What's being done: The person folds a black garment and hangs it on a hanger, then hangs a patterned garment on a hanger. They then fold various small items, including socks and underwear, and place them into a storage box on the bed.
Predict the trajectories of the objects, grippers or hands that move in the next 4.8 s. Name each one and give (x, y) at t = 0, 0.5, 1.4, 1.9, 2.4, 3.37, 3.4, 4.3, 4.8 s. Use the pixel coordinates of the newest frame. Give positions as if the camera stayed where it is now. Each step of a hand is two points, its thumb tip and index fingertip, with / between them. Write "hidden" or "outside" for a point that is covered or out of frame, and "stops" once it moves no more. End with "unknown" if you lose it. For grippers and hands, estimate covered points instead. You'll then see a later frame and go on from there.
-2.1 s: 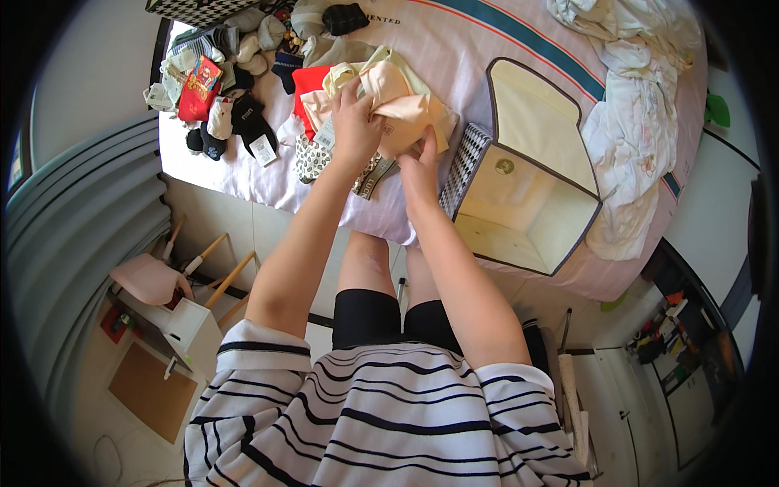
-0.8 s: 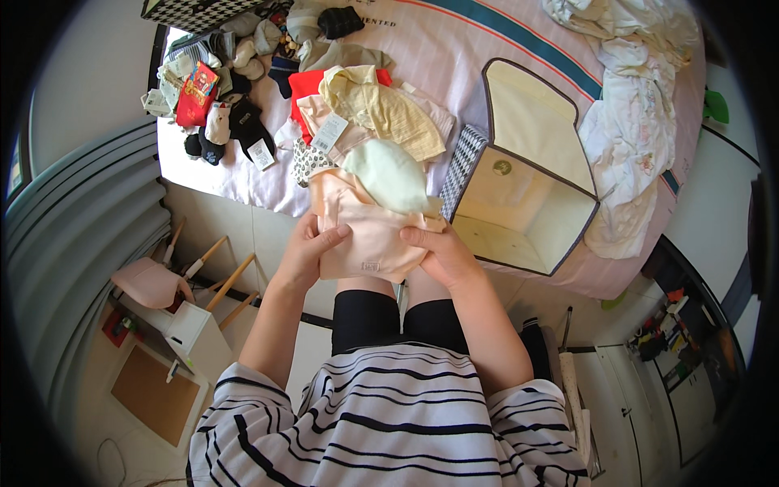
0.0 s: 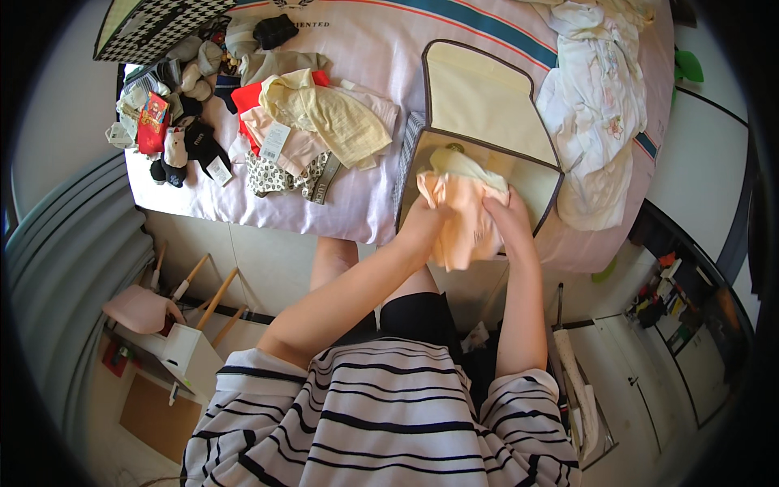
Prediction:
peach and pale green underwear bundle: (463, 213) (447, 168) (447, 158) (443, 170) stops
pale yellow underwear: (329, 116) (329, 116) (329, 116) (329, 116) (324, 107) (312, 216) (310, 216) (310, 171) (288, 133)
left hand: (454, 209)/(457, 193) (454, 199)/(440, 164) (456, 168)/(435, 146) (393, 198)/(398, 163) (332, 111)/(310, 115) (288, 211)/(305, 189) (287, 213)/(303, 191) (307, 171)/(306, 154) (272, 138)/(266, 133)
right hand: (488, 197)/(488, 183) (461, 159)/(466, 153) (448, 160)/(457, 143) (391, 202)/(407, 153) (349, 160)/(349, 128) (322, 192)/(315, 187) (322, 198)/(313, 191) (324, 163)/(330, 124) (306, 182)/(307, 148)

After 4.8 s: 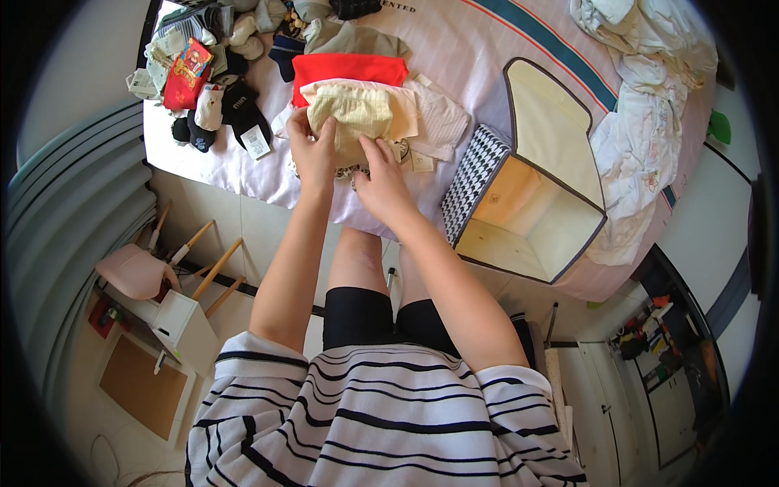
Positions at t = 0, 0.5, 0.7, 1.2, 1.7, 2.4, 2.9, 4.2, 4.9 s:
pale yellow underwear: (351, 117) (381, 156) (392, 207) (429, 313) (513, 221) (507, 182) (502, 169) (512, 195) (512, 195)
light pink underwear with tag: (399, 110) (384, 129) (386, 174) (439, 277) (525, 189) (540, 195) (531, 183) (539, 196) (539, 196)
red and grey underwear bundle: (348, 67) (348, 67) (348, 67) (348, 67) (348, 67) (348, 67) (348, 67) (344, 82) (335, 76)
left hand: (330, 118)/(322, 111) (362, 172)/(360, 149) (352, 217)/(366, 197) (397, 313)/(410, 285) (517, 226)/(498, 197) (497, 198)/(490, 158) (506, 178)/(496, 155) (326, 86)/(281, 69) (313, 94)/(311, 87)
right hand: (359, 174)/(366, 137) (367, 174)/(378, 148) (356, 205)/(362, 171) (444, 301)/(438, 250) (523, 225)/(529, 208) (508, 196)/(522, 177) (497, 182)/(510, 157) (369, 147)/(376, 122) (365, 98)/(391, 59)

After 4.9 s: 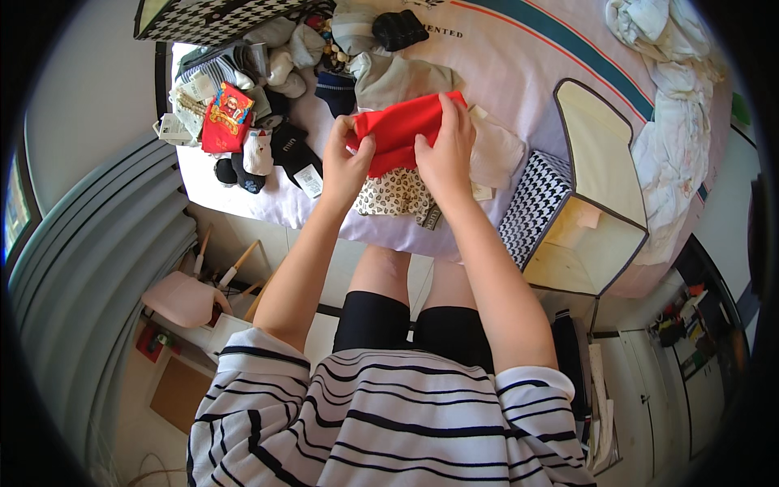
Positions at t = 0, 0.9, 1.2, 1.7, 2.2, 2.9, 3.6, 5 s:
red and grey underwear bundle: (402, 128) (393, 125) (388, 146) (425, 268) (518, 295) (571, 221) (565, 207) (580, 226)
left hand: (370, 135)/(367, 128) (373, 126)/(371, 115) (368, 156)/(350, 118) (410, 289)/(405, 266) (506, 300)/(494, 279) (562, 249)/(560, 206) (555, 221)/(547, 182) (518, 251)/(528, 219)
right hand: (423, 135)/(446, 94) (410, 124)/(429, 90) (412, 166)/(392, 137) (452, 269)/(444, 242) (535, 291)/(541, 259) (576, 219)/(581, 206) (584, 220)/(596, 212) (521, 243)/(538, 209)

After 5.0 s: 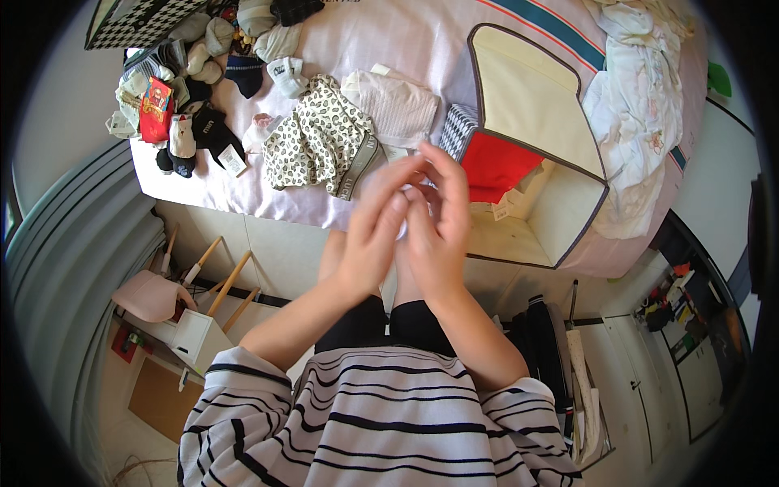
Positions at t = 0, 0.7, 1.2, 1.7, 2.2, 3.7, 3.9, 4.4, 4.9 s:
pale pink ribbed underwear bundle: (393, 108) (400, 104) (403, 115) (410, 112) (390, 127) (510, 191) (502, 181) (494, 172) (494, 165)
left hand: (406, 200)/(416, 161) (381, 97)/(363, 65) (374, 128)/(386, 111) (397, 113)/(392, 93) (363, 190)/(393, 153) (484, 209)/(487, 167) (482, 214)/(487, 167) (492, 184)/(467, 141) (498, 176)/(472, 141)
right hand: (413, 192)/(424, 148) (394, 138)/(426, 123) (396, 139)/(427, 126) (395, 141)/(419, 127) (422, 135)/(408, 121) (526, 185)/(527, 172) (519, 173)/(520, 158) (495, 186)/(518, 158) (493, 184)/(516, 152)

